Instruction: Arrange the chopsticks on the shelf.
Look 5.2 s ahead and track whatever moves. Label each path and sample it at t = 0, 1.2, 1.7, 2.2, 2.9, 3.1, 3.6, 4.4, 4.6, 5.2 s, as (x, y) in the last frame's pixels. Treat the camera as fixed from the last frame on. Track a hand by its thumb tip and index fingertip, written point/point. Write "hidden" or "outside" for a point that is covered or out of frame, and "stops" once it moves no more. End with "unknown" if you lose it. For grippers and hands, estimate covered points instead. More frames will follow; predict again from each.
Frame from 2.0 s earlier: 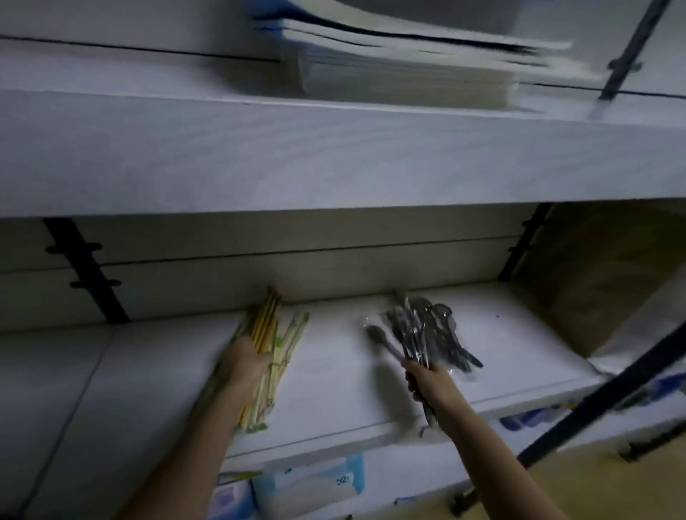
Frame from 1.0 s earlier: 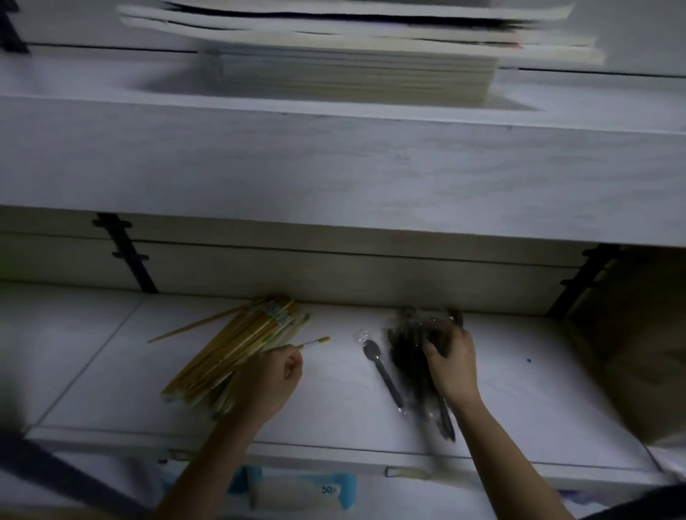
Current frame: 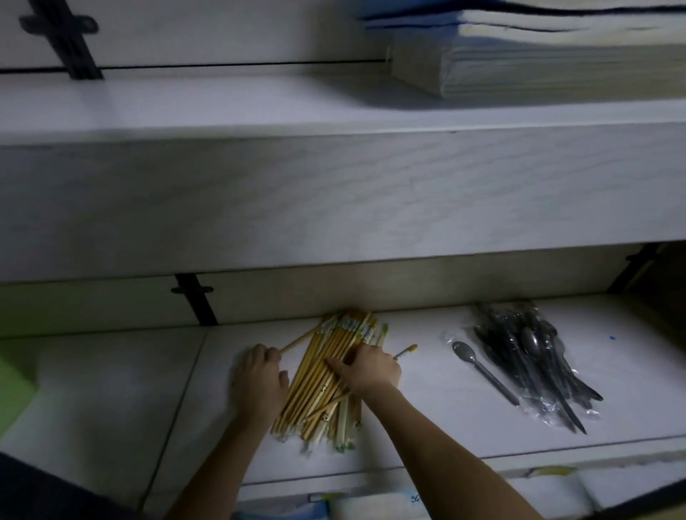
yellow wooden chopsticks: (322, 370) (302, 362) (290, 375) (290, 375) (290, 375) (290, 375) (290, 375) (290, 375) (290, 375) (294, 386)
wrapped pale disposable chopsticks: (348, 402) (357, 394) (346, 381) (333, 382) (341, 379) (346, 379) (355, 379) (318, 382) (341, 383) (241, 406)
left hand: (284, 381)/(279, 367) (328, 367)/(321, 380) (316, 357)/(315, 357) (315, 377)/(318, 385) (345, 396)/(336, 392) (352, 396)/(336, 395) (358, 395)/(346, 394) (330, 371)/(335, 376) (330, 369)/(336, 372) (256, 379)/(254, 381)
right hand: (330, 352)/(352, 361) (353, 358)/(365, 370) (364, 335)/(366, 349) (361, 363)/(381, 361) (350, 371)/(370, 376) (350, 359)/(369, 373) (367, 378)/(370, 384) (365, 368)/(366, 385) (355, 377)/(354, 387) (313, 394)/(308, 381)

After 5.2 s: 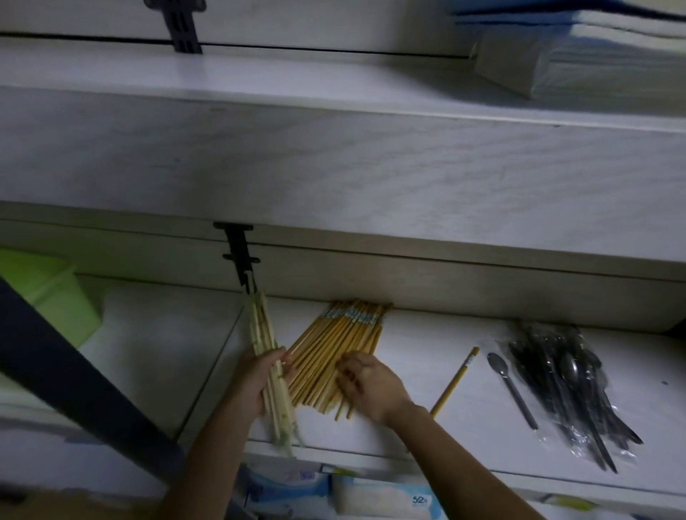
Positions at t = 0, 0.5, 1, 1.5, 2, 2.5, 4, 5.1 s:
yellow wooden chopsticks: (332, 357) (336, 358) (344, 361) (368, 365) stops
wrapped pale disposable chopsticks: (272, 370) (265, 374) (280, 382) (290, 377) (298, 386) (246, 393) (269, 388) (338, 352)
left hand: (288, 350)/(287, 351) (294, 376)/(282, 371) (302, 383)/(298, 385) (323, 388)/(308, 378) (317, 352)/(321, 360) (263, 366)/(260, 366) (288, 363)/(286, 362) (362, 347)/(360, 333)
right hand: (339, 374)/(335, 362) (383, 371)/(382, 359) (377, 368)/(391, 364) (377, 358)/(387, 376) (318, 378)/(317, 390) (305, 371)/(322, 373) (335, 375)/(354, 368) (367, 345)/(364, 340)

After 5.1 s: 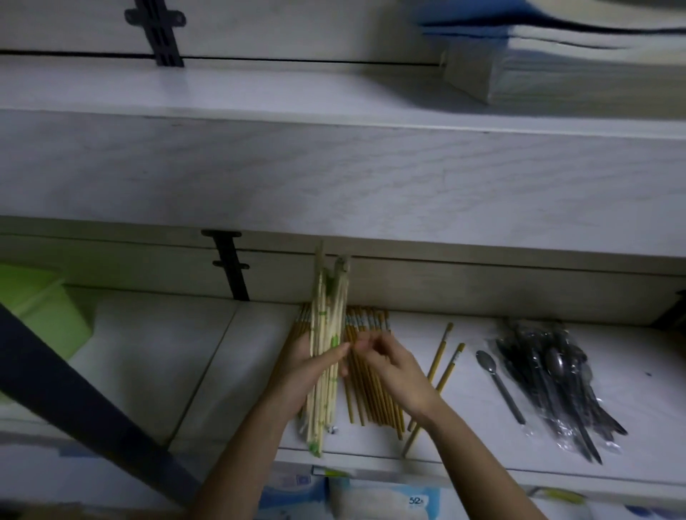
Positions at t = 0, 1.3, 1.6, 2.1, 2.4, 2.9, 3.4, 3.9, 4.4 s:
wrapped pale disposable chopsticks: (326, 354) (328, 360) (331, 361) (305, 346) (266, 362) (243, 356) (245, 359) (241, 360) (241, 366)
left hand: (350, 348)/(347, 334) (358, 382)/(346, 356) (355, 377)/(340, 356) (311, 363)/(318, 370) (272, 371)/(276, 383) (240, 372)/(239, 371) (240, 371)/(238, 364) (242, 358)/(230, 342) (313, 361)/(281, 336)
right hand: (353, 346)/(350, 341) (297, 320)/(299, 310) (299, 343)/(303, 339) (292, 305)/(286, 316) (248, 343)/(249, 360) (236, 370)/(231, 374) (241, 372)/(237, 382) (267, 365)/(260, 358) (390, 355)/(395, 341)

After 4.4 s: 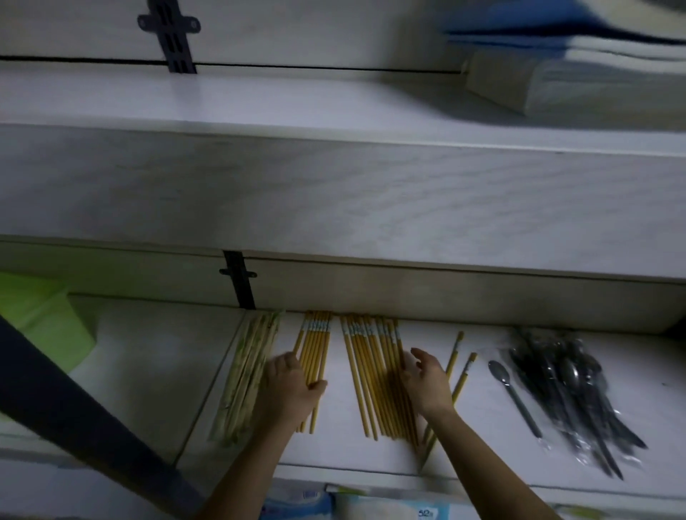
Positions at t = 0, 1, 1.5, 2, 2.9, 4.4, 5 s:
yellow wooden chopsticks: (370, 377) (382, 378) (381, 370) (358, 368) (398, 355) (399, 350) (390, 361)
left hand: (325, 373)/(291, 346) (383, 363)/(383, 368) (382, 357)/(394, 366) (370, 349)/(387, 355) (395, 328)/(409, 336) (415, 348)/(428, 342) (410, 378)/(386, 340)
right hand: (404, 366)/(408, 352) (386, 354)/(387, 355) (384, 352)/(367, 359) (371, 361)/(364, 369) (400, 325)/(402, 338) (373, 290)/(384, 315) (357, 337)/(366, 343)

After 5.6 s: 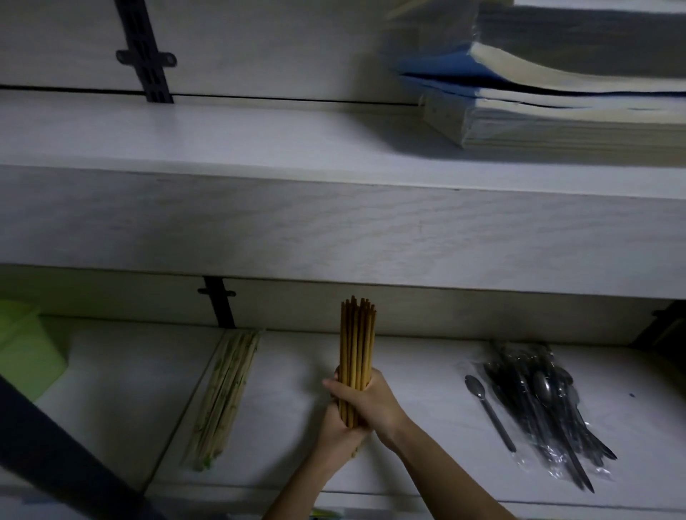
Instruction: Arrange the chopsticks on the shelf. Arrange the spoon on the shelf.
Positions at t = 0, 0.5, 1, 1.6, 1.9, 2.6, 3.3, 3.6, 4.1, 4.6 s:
yellow wooden chopsticks: (355, 373) (332, 395) (325, 399) (325, 400) (329, 400) (327, 401) stops
left hand: (370, 419)/(361, 399) (351, 428)/(347, 427) (313, 387)/(316, 368) (316, 393)/(315, 370) (319, 390)/(315, 365) (329, 391)/(319, 362) (327, 372)/(336, 363) (401, 376)/(413, 382) (507, 403)/(529, 408) (524, 405)/(544, 408)
right hand: (324, 380)/(331, 380) (305, 388)/(318, 385) (312, 375)/(312, 390) (331, 382)/(323, 380) (337, 391)/(344, 368) (342, 399)/(343, 372) (376, 390)/(360, 382) (468, 391)/(453, 387) (552, 406)/(554, 403) (556, 402)/(557, 396)

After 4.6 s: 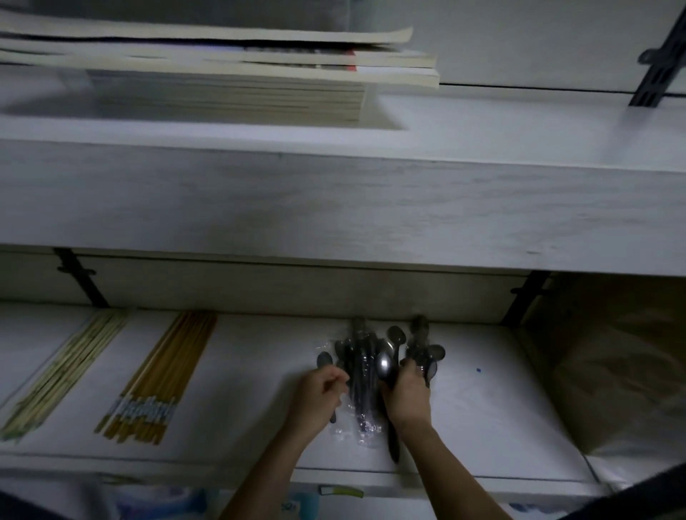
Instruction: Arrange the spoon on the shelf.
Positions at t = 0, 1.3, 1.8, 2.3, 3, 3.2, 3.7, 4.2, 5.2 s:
metal spoon: (389, 399) (318, 395) (337, 398) (331, 383) (331, 388) (328, 387) (324, 390) (330, 390) (333, 371)
metal spoon: (397, 354) (392, 364) (406, 345) (337, 388) (335, 388) (330, 387) (325, 390) (330, 390) (334, 371)
metal spoon: hidden hidden (395, 374) (395, 374) (395, 374) (395, 374) (394, 377) (393, 346) (334, 369)
left hand: (340, 378)/(351, 380) (306, 344)/(321, 346) (326, 349)/(340, 349) (324, 337)/(337, 341) (324, 334)/(338, 330) (318, 335)/(330, 333) (313, 337)/(327, 335) (321, 338)/(334, 336) (322, 331)/(340, 333)
right hand: (387, 376)/(394, 371) (390, 369)/(395, 381) (422, 369)/(413, 347) (364, 422)/(347, 393) (343, 401)/(332, 429) (371, 376)/(364, 390) (398, 365)/(396, 369) (390, 330)/(391, 332) (342, 374)/(334, 395)

